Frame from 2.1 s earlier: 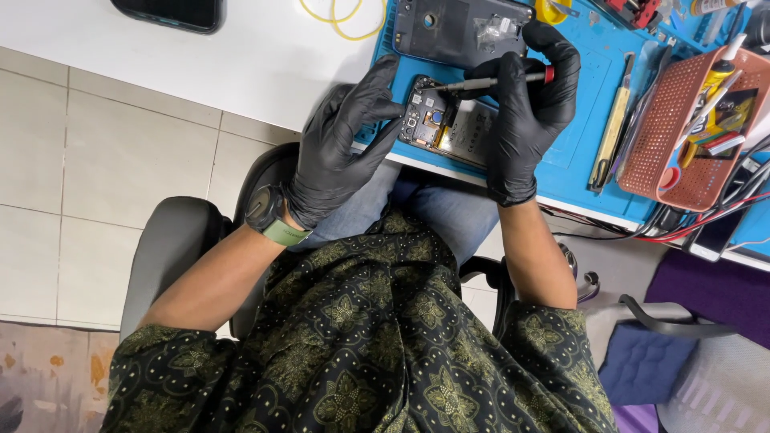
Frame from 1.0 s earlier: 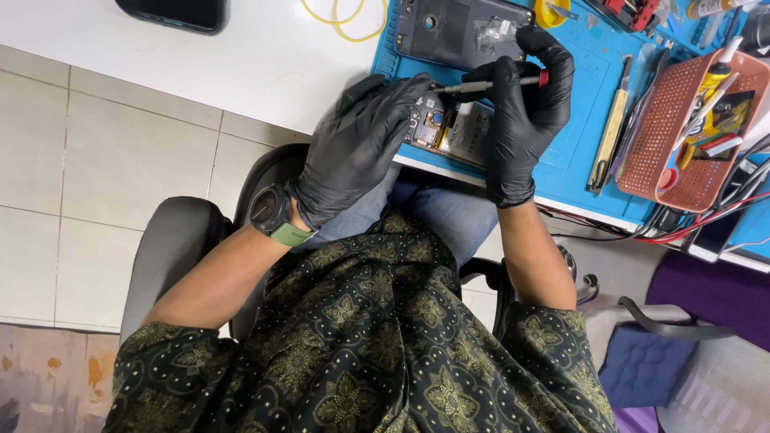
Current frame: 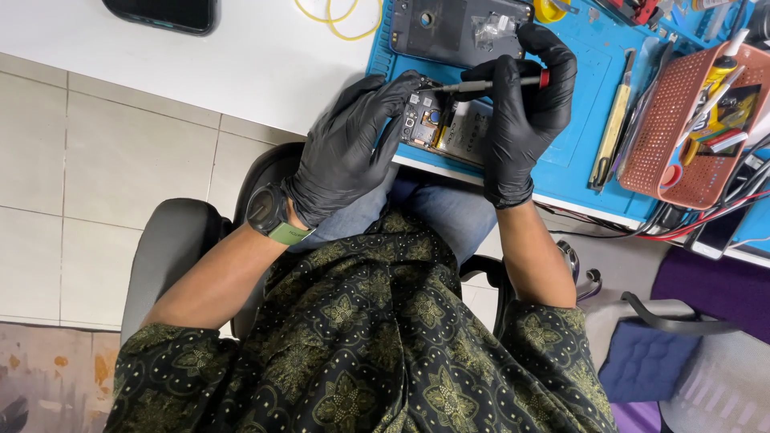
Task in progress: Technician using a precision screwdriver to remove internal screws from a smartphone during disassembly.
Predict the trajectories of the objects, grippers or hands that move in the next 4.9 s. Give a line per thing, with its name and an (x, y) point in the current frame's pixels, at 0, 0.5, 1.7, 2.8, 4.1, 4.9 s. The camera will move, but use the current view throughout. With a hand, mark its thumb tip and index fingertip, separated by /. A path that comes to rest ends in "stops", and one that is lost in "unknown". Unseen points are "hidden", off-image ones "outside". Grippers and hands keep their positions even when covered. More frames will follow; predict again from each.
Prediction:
grey precision screwdriver with red cap: (485, 85) (488, 92) hidden hidden (471, 103) (477, 119)
left hand: (401, 116)/(409, 84) (397, 109)/(402, 79) (401, 113)/(390, 63) (401, 110)/(395, 71) (406, 119)/(400, 79) (391, 103)/(398, 68)
right hand: (509, 59)/(524, 38) (505, 73)/(545, 47) (447, 75)/(455, 58) (444, 77)/(426, 34) (468, 87)/(474, 40) (483, 93)/(494, 68)

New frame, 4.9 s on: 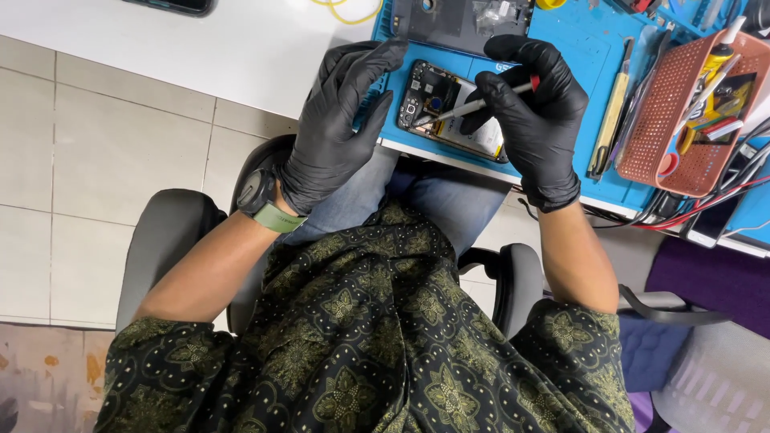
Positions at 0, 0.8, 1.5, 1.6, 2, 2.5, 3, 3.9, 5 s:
grey precision screwdriver with red cap: (476, 105) (473, 112) hidden hidden hidden (564, 37) (531, 99) (513, 104) (508, 106)
left hand: (390, 89)/(397, 51) (390, 91)/(396, 51) (388, 89)/(395, 54) (387, 90)/(394, 51) (390, 94)/(397, 56) (397, 88)/(403, 56) (425, 107)/(438, 68) (436, 108)/(445, 78) (432, 107)/(444, 83)
right hand: (482, 78)/(493, 53) (469, 93)/(480, 65) (413, 112)/(424, 89) (439, 135)/(412, 64) (448, 154)/(416, 107) (588, 19)/outside (563, 83)/(601, 49) (541, 90)/(568, 64) (533, 94)/(562, 72)

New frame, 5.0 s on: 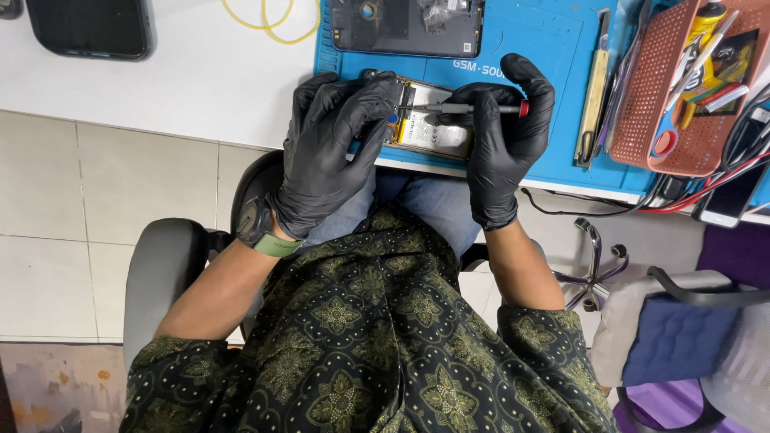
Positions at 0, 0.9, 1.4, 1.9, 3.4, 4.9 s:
grey precision screwdriver with red cap: (463, 108) (447, 118) (440, 109) (433, 97) hidden (632, 108)
left hand: (383, 119)/(387, 96) (380, 118)/(384, 84) (357, 112)/(347, 67) (380, 131)/(382, 92) (378, 129)/(381, 86) (383, 127)/(393, 93)
right hand: (486, 92)/(512, 67) (445, 108)/(456, 79) (416, 96)/(405, 69) (407, 115)/(398, 56) (413, 100)/(370, 42) (646, 133)/(650, 117)

